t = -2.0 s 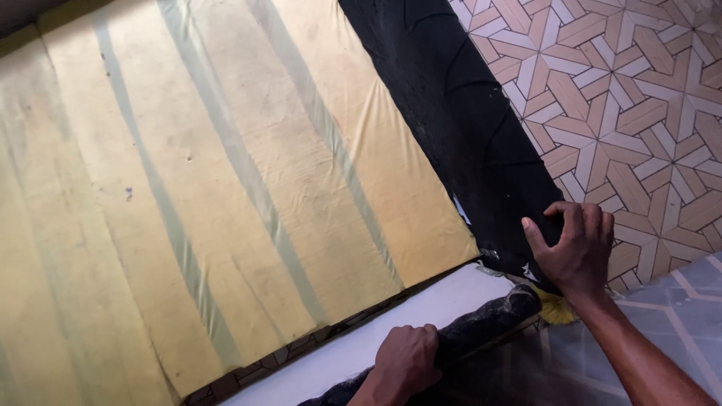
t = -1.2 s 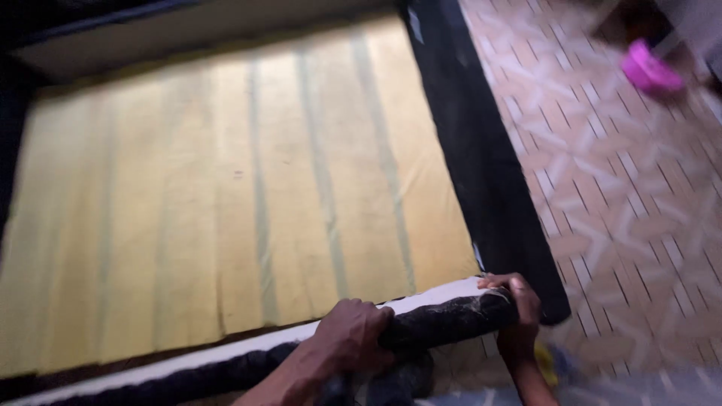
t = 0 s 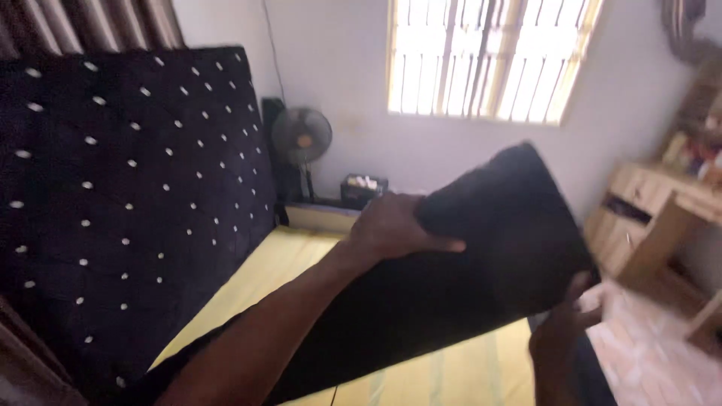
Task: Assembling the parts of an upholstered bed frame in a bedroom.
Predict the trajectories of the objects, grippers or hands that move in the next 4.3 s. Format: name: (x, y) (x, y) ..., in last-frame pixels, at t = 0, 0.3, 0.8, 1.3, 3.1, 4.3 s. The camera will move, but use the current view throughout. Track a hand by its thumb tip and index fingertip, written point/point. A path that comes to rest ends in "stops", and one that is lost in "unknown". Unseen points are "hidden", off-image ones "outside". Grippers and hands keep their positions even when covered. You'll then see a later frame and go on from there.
black padded bed side rail with white lining: (378, 304) (465, 201) (460, 99) (338, 95) (259, 268) (386, 381)
left hand: (463, 254)/(442, 215) (498, 90)/(443, 92) outside (211, 127)/(170, 102) (320, 313)/(318, 283) (351, 386)/(357, 376)
right hand: (571, 277)/(584, 274) (555, 253)/(535, 240) (627, 118)/(604, 149) unknown

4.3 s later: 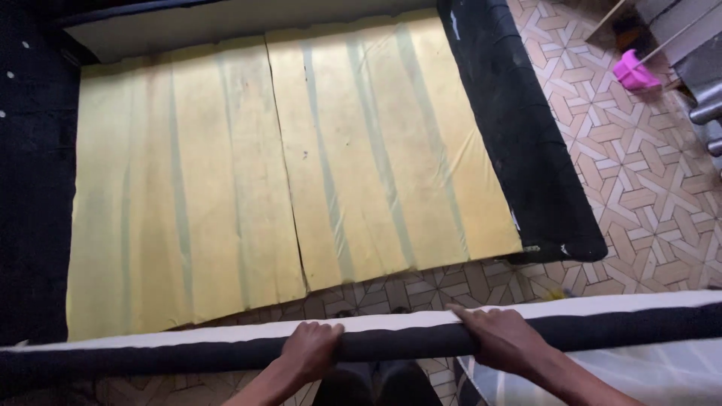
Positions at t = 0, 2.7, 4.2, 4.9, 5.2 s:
black padded bed side rail with white lining: (378, 336) (456, 247) (462, 246) (470, 248) (482, 247)
left hand: (334, 356)/(335, 338) (506, 243)/(504, 239) (507, 242)/(505, 236) (518, 245)/(516, 241) (517, 245)/(514, 240)
right hand: (468, 353)/(449, 310) (537, 283)/(539, 281) (563, 221)/(589, 195) stops

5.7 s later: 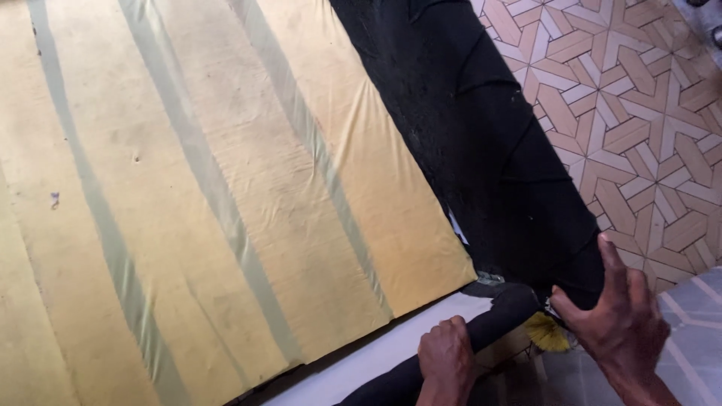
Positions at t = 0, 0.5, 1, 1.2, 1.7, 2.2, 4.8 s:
black padded bed side rail with white lining: (395, 361) (405, 357) (406, 356) (408, 355) (408, 344) (418, 337) hidden
left hand: (466, 342)/(457, 332) (466, 347)/(456, 339) (477, 347)/(464, 336) (493, 352)/(462, 335) (490, 346)/(459, 328) (481, 342)/(459, 329) unknown
right hand: (556, 294)/(608, 234) (557, 286)/(608, 229) (556, 286)/(609, 224) (557, 286)/(611, 225) (566, 288)/(617, 225) (561, 290)/(617, 228) (567, 289)/(622, 224)

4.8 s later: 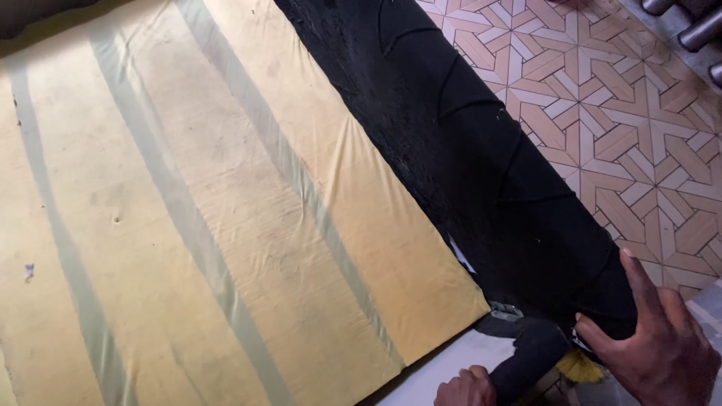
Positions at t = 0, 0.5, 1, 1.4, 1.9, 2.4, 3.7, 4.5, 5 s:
black padded bed side rail with white lining: hidden hidden (480, 358) (485, 359) (490, 358) (487, 356) (455, 356) (451, 355) (411, 385)
right hand: (588, 328)/(630, 252) (585, 324)/(631, 248) (591, 321)/(637, 249) (592, 328)/(647, 263) (645, 289)/(681, 294) (629, 284)/(670, 317) (623, 289)/(668, 268) (562, 280)/(587, 239) (509, 269)/(515, 243)

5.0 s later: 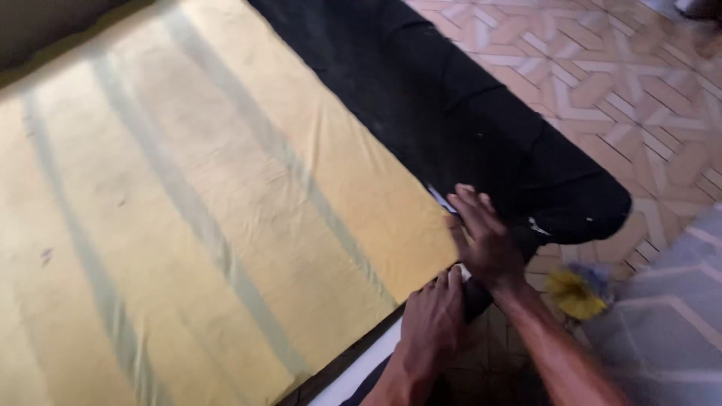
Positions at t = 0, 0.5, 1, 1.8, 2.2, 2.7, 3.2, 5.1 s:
black padded bed side rail with white lining: (389, 350) outside outside outside outside outside outside outside
left hand: (479, 333)/(458, 286) (421, 363)/(405, 302) outside outside outside outside outside unknown
right hand: (449, 218)/(454, 196) (464, 246)/(447, 233) outside outside outside outside outside outside

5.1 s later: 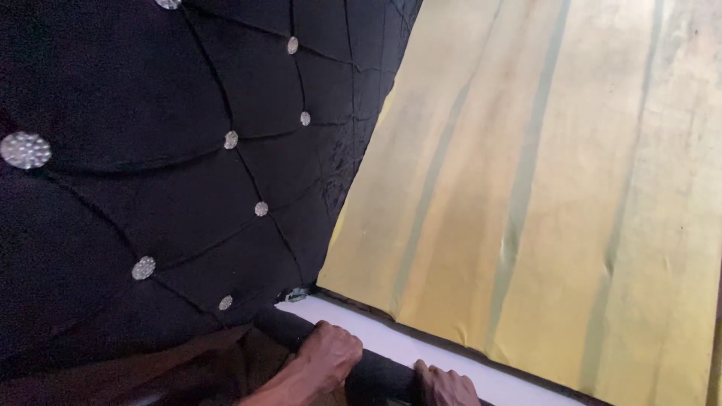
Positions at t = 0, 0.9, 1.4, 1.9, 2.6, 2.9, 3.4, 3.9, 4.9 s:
black padded bed side rail with white lining: (400, 363) (414, 381) (416, 379) (405, 366) (332, 341) (316, 337) (315, 337) (327, 328) (343, 352)
right hand: (429, 387)/(421, 361) (392, 390)/(386, 354) (395, 392)/(378, 362) (327, 354)/(323, 327) (275, 331)/(279, 309) (267, 335)/(274, 304) (310, 350)/(309, 320) (279, 308)/(292, 284) (367, 323)/(382, 309)

